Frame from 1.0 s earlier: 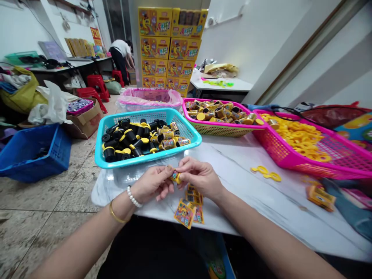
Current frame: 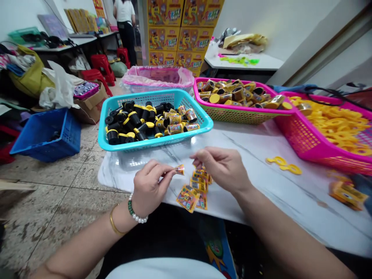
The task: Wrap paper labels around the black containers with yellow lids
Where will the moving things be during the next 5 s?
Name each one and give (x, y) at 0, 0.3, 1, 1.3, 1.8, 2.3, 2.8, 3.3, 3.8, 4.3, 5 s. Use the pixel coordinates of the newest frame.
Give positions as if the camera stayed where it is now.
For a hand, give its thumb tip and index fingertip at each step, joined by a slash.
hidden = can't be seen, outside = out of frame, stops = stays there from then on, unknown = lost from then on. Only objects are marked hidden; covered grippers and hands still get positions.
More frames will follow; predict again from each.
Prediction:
yellow printed label: (180, 169) (189, 161) (183, 165) (175, 163) (143, 168) (136, 170) (130, 173) (126, 172) (142, 167) (160, 150) (173, 148)
black container with yellow lid: hidden hidden hidden hidden hidden hidden hidden hidden (157, 124) (176, 132) (187, 141)
left hand: (174, 171)/(176, 172) (176, 169)/(176, 167) (177, 171)/(177, 168) (166, 172)/(167, 170) (134, 175)/(136, 173) (125, 178)/(127, 176) (124, 177)/(126, 177) (120, 171)/(121, 176) (139, 163)/(139, 166) (156, 146)/(157, 154) (168, 146)/(164, 151)
right hand: (193, 151)/(192, 161) (184, 157)/(188, 166) (184, 160)/(187, 174) (175, 161)/(177, 171) (143, 171)/(149, 179) (138, 170)/(144, 180) (129, 174)/(136, 185) (129, 151)/(138, 160) (157, 127)/(158, 119) (177, 135)/(174, 125) (186, 139)/(184, 140)

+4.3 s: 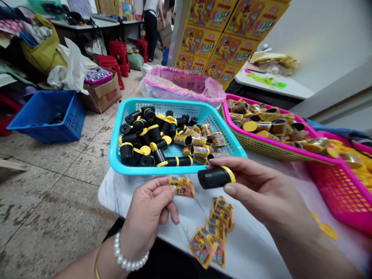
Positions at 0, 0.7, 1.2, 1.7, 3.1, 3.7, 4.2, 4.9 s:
yellow printed label: (183, 187) (192, 185) (201, 194) (198, 203) (203, 193) (225, 149) (222, 153) (218, 159)
black container with yellow lid: (216, 177) (214, 184) (217, 193) (210, 202) (205, 193) (223, 150) (221, 154) (217, 159)
black container with yellow lid: hidden hidden hidden hidden hidden hidden (179, 154) (202, 200)
left hand: (183, 185)/(175, 185) (198, 189)/(187, 188) (226, 211)/(206, 204) (260, 233)/(224, 202) (213, 188)/(201, 201) (211, 209)/(201, 208) (197, 209)/(192, 209) (201, 238)/(197, 239)
right hand: (221, 185)/(212, 163) (228, 190)/(220, 185) (246, 215)/(238, 203) (241, 233)/(237, 215) (225, 212)/(215, 186) (231, 153)/(223, 148) (187, 156)/(177, 153) (197, 201)/(191, 191)

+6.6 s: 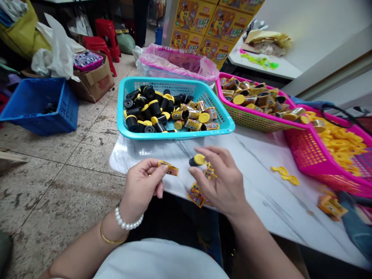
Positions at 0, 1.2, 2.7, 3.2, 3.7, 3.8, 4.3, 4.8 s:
black container with yellow lid: (197, 160) (195, 167) (185, 168) (188, 175) (188, 175) (189, 172) (187, 172) (191, 166)
yellow printed label: (169, 168) (180, 164) (182, 167) (186, 175) (187, 173) (188, 170) (187, 171) (190, 165)
left hand: (171, 166)/(167, 169) (181, 159)/(177, 166) (191, 164)/(188, 162) (189, 165)/(184, 170) (187, 160)/(180, 171) (187, 161)/(181, 172) (185, 155)/(177, 172) (186, 160)/(180, 170)
right hand: (190, 165)/(190, 156) (193, 172)/(197, 161) (187, 172)/(188, 164) (190, 177)/(185, 166) (190, 175)/(189, 168) (193, 173)/(193, 168) (190, 174)/(191, 171) (194, 168)/(196, 165)

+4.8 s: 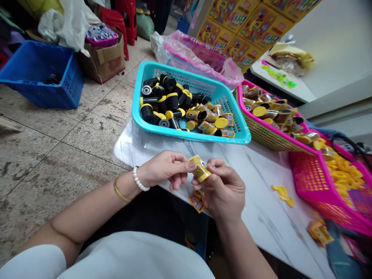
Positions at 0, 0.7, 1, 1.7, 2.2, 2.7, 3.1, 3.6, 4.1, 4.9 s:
black container with yellow lid: (200, 170) (259, 112) (236, 130) stops
yellow printed label: (199, 168) (261, 111) (232, 126) stops
yellow printed label: hidden hidden (202, 193) (204, 164) (199, 171) (195, 172) (186, 172) (197, 167) (193, 165) (187, 162)
left hand: (205, 164)/(190, 172) (204, 188)/(197, 177) (204, 203)/(196, 203) (198, 170)/(196, 175) (196, 170)/(192, 168) (190, 165)/(182, 181) (182, 160)/(176, 174) (187, 163)/(187, 168) (185, 163)/(183, 164) (191, 158)/(184, 162)
right hand: (208, 174)/(210, 171) (262, 118)/(266, 108) (229, 173)/(228, 164) (226, 185)/(215, 179) (204, 168)/(203, 175) (195, 166)/(190, 163) (189, 166)/(195, 181) (204, 160)/(201, 180) (196, 164)/(193, 177) (186, 131)/(186, 131)

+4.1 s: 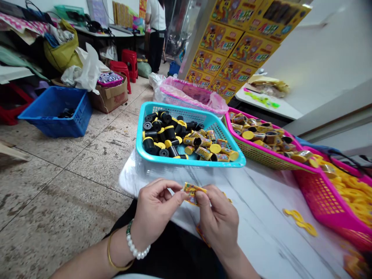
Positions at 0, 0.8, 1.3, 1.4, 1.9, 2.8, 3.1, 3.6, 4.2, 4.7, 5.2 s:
yellow printed label: (194, 193) (188, 190) (177, 178) (182, 179) (189, 180) (192, 186) (193, 189) (193, 186) (194, 200) (230, 144) hidden
black container with yellow lid: hidden (183, 148) (212, 160) (211, 176) (204, 184) (200, 188) (198, 190) (196, 188) (195, 205) (228, 143) hidden
left hand: (187, 192)/(185, 192) (191, 187)/(185, 190) (178, 174)/(172, 176) (183, 175)/(174, 177) (193, 176)/(183, 179) (210, 191)/(202, 181) (203, 194)/(198, 190) (210, 195)/(201, 191) (200, 185)/(190, 197) (202, 205)/(200, 200) (202, 219)/(202, 221)
right hand: (198, 192)/(196, 206) (185, 157)/(186, 158) (209, 168)/(208, 153) (212, 184)/(207, 167) (201, 189)/(200, 179) (209, 196)/(207, 180) (205, 197)/(203, 189) (200, 197)/(203, 189) (197, 209)/(192, 199) (239, 160)/(235, 155) (251, 191)/(244, 186)

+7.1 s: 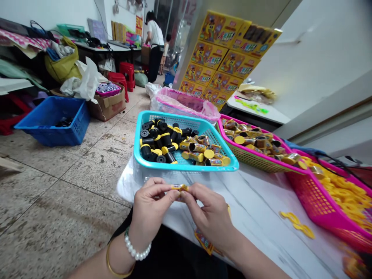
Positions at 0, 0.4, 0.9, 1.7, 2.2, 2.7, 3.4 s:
yellow printed label: (180, 188) (173, 186) (176, 179) (181, 179) (182, 188) (185, 197) (184, 197)
black container with yellow lid: hidden hidden (196, 169) (198, 182) (195, 192) (201, 202) (192, 199)
left hand: (179, 191)/(178, 191) (174, 181)/(169, 187) (178, 178)/(169, 182) (184, 178)/(176, 181) (181, 182)/(173, 184) (182, 197)/(176, 180) (196, 198)/(192, 190)
right hand: (184, 191)/(184, 205) (169, 153)/(181, 161) (197, 171)/(194, 161) (193, 182)/(187, 174) (190, 191)/(187, 187) (186, 204)/(191, 196) (201, 206)/(196, 195)

